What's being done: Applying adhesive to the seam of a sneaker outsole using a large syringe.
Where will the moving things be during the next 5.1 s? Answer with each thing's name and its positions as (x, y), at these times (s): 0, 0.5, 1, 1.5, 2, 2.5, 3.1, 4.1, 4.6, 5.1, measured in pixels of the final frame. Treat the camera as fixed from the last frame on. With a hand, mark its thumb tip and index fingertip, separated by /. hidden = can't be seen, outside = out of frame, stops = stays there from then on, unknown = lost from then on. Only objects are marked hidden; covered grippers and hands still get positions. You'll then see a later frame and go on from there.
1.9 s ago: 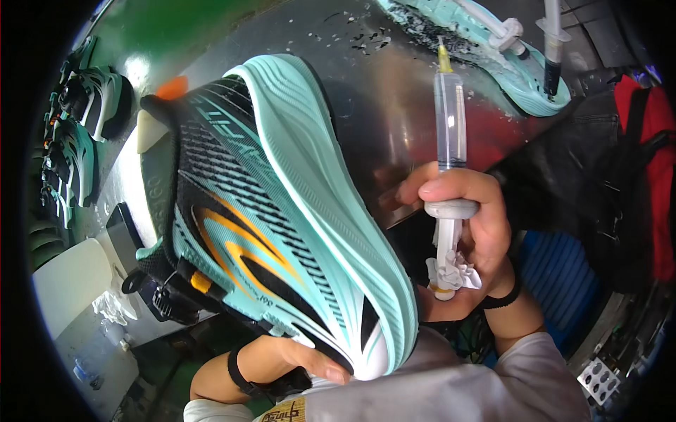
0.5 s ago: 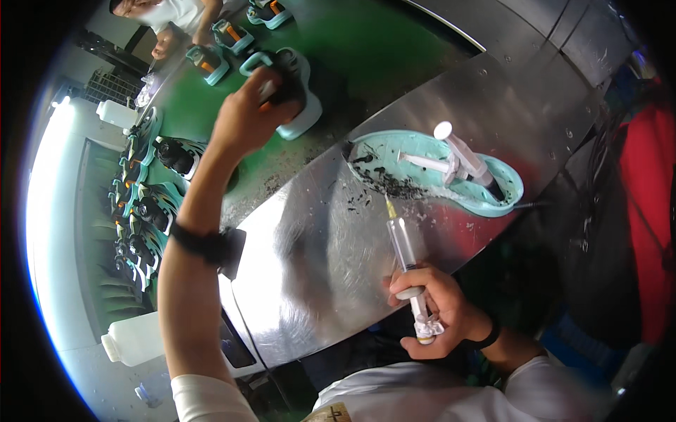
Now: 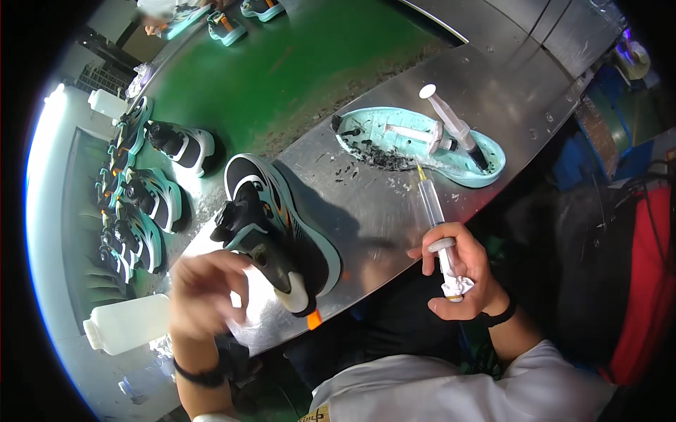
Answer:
large clear syringe with yellow needle: (435, 216) (414, 251) (346, 363) (354, 360) (346, 328) (354, 328) (394, 338) (374, 342) (393, 356) (407, 360)
mint and black sneaker: (277, 232) (274, 251) (255, 311) (240, 315) (239, 277) (257, 273) (271, 310) (279, 321) (281, 315) (291, 303)
left hand: (240, 316)/(241, 262) (212, 159)/(232, 146) (270, 380)/(249, 276) (253, 388)/(229, 275) (140, 273)/(191, 187) (145, 222)/(204, 174) (172, 234)/(164, 211) (231, 350)/(229, 320) (294, 396)/(298, 364) (307, 390)/(321, 353)
right hand: (434, 303)/(426, 242) (445, 390)/(424, 309) outside outside (418, 415)/(367, 388) (415, 399)/(383, 369) (465, 377)/(432, 350) (422, 374)/(401, 360) (444, 395)/(425, 378) (451, 405)/(431, 385)

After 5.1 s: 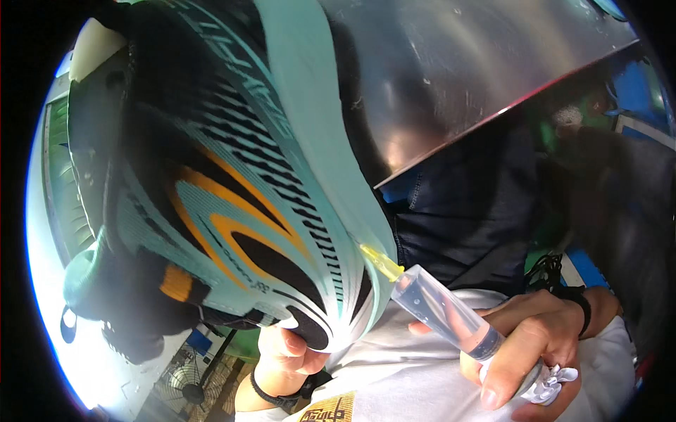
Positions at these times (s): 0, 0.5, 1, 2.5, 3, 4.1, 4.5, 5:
large clear syringe with yellow needle: (448, 314) (459, 362) (488, 367) (501, 329) (596, 242) (485, 31) (456, 17) (452, 32)
mint and black sneaker: (232, 185) (288, 216) (327, 196) (350, 101) (329, 193) (159, 3) stops
left hand: (266, 345)/(303, 266) (325, 359)/(358, 279) (402, 378)/(488, 261) (441, 251)/(590, 129) (385, 370)/(428, 259) (185, 79)/(212, 63) (378, 212)/(291, 136) (381, 229)/(297, 154)
right hand: (500, 419)/(486, 398) outside outside (460, 390)/(481, 399) (506, 367)/(571, 329) (438, 185)/(456, 79) (420, 177)/(439, 51) (398, 177)/(407, 55)

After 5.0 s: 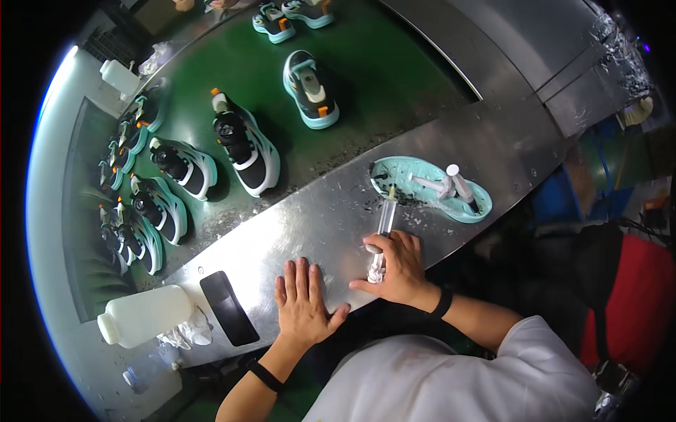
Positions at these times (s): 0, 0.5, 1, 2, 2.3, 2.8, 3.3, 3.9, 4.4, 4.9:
large clear syringe with yellow needle: (384, 227) (388, 221) (386, 227) (419, 251) (448, 244) (456, 243) (400, 307) (407, 311) (381, 305) (376, 316)
mint and black sneaker: (245, 146) (245, 146) (238, 131) (175, 186) (175, 186) (175, 186) (175, 186) (175, 186) hidden hidden
mint and black sneaker: (309, 90) (309, 90) (309, 90) (293, 103) (301, 216) (303, 226) (328, 280) (334, 296) (308, 272) (303, 280)
left hand: (347, 307)/(310, 268) (332, 283)/(318, 249) (243, 118)/(214, 109) (280, 102)/(267, 82) (304, 247)/(289, 228) (267, 156)/(265, 178) (242, 216)/(322, 236) (285, 262)/(349, 256) (219, 216)/(295, 230) (220, 214)/(282, 234)
right hand: (357, 283)/(366, 239) (362, 273)/(378, 233) (367, 283)/(375, 241) (407, 314)/(409, 263) (437, 303)/(437, 252) (454, 298)/(449, 256) (442, 394)/(423, 359) (445, 389)/(429, 363) (419, 366)/(406, 339) (425, 369)/(406, 348)

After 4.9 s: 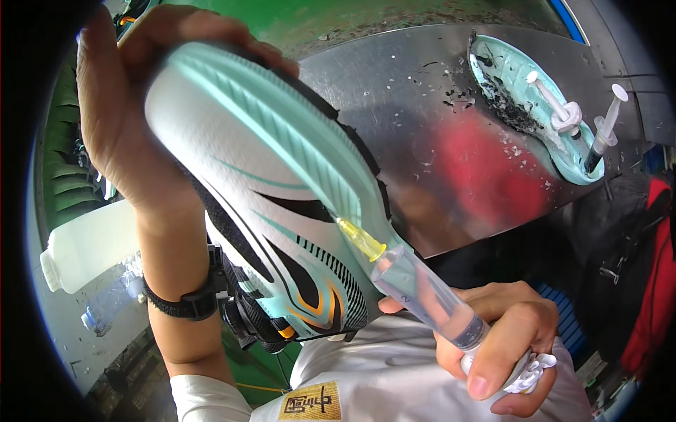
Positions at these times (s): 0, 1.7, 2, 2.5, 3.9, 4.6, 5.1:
large clear syringe with yellow needle: (431, 299) (448, 280) (430, 272) (433, 283) (462, 333) (502, 346) (505, 337)
mint and black sneaker: (280, 200) (267, 244) (272, 263) (265, 273) (363, 251) (514, 261) (578, 249)
right hand: (500, 413)/(492, 387) (515, 344)/(506, 306) (500, 334)/(487, 295) (509, 324)/(478, 310) (498, 394)/(497, 366) (521, 403)/(523, 382) (513, 408)/(526, 378)

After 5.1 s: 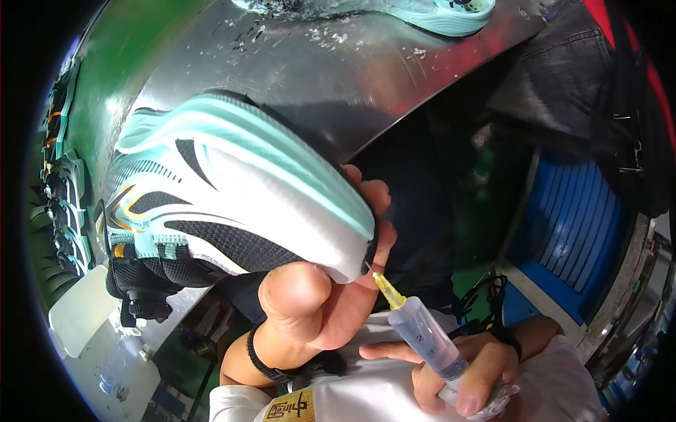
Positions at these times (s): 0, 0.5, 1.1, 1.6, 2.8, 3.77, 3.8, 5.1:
large clear syringe with yellow needle: (429, 340) (432, 337) (404, 333) (582, 237) (299, 122) (281, 119) (281, 125) (192, 349)
mint and black sneaker: (238, 200) (157, 9) (179, 96) hidden (59, 104) stops
mint and black sneaker: hidden hidden hidden hidden outside (104, 112) (103, 124) hidden
left hand: (286, 319)/(333, 167) (293, 247)/(343, 129) (219, 219)/(324, 124) (207, 290)/(308, 183) (136, 55)/(152, 50) (170, 164)/(131, 122) (191, 190)/(143, 149) unknown
right hand: outside/(464, 408) outside/(438, 402) (409, 396)/(394, 392) (452, 414)/(546, 394) (315, 234)/(281, 157) (286, 248)/(266, 129) (281, 245)/(266, 131) unknown

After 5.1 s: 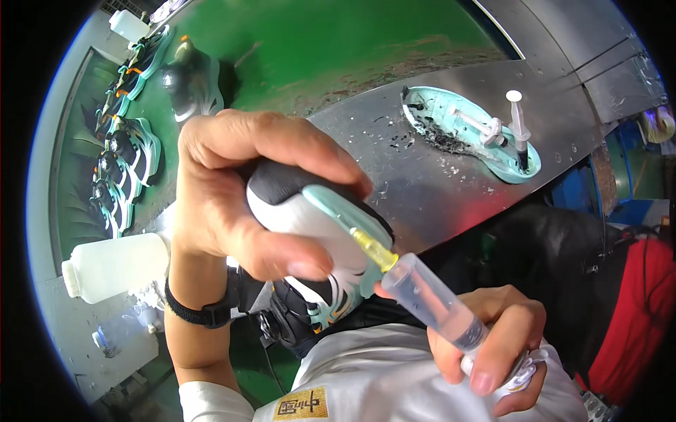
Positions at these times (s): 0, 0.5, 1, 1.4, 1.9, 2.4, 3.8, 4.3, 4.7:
large clear syringe with yellow needle: (435, 304) (432, 313) (399, 295) (388, 280) (395, 300) (427, 308) (412, 304) (413, 312) (414, 328)
mint and black sneaker: (317, 253) (315, 262) (309, 209) (309, 208) (298, 229) (285, 279) (278, 291) (303, 254) (307, 251)
left hand: (316, 298)/(343, 174) (344, 333)/(364, 215) (228, 245)/(273, 140) (191, 186)/(255, 115) (195, 125)/(233, 97) (168, 150)/(189, 132) (291, 380)/(278, 343) (328, 365)/(329, 321) (328, 362)/(336, 304)
right hand: (482, 414)/(475, 379) outside/(470, 396) (450, 379)/(445, 346) (440, 359)/(429, 324) (452, 362)/(434, 329) (486, 348)/(471, 316) (476, 352)/(457, 322) (474, 365)/(455, 334) (465, 385)/(447, 353)

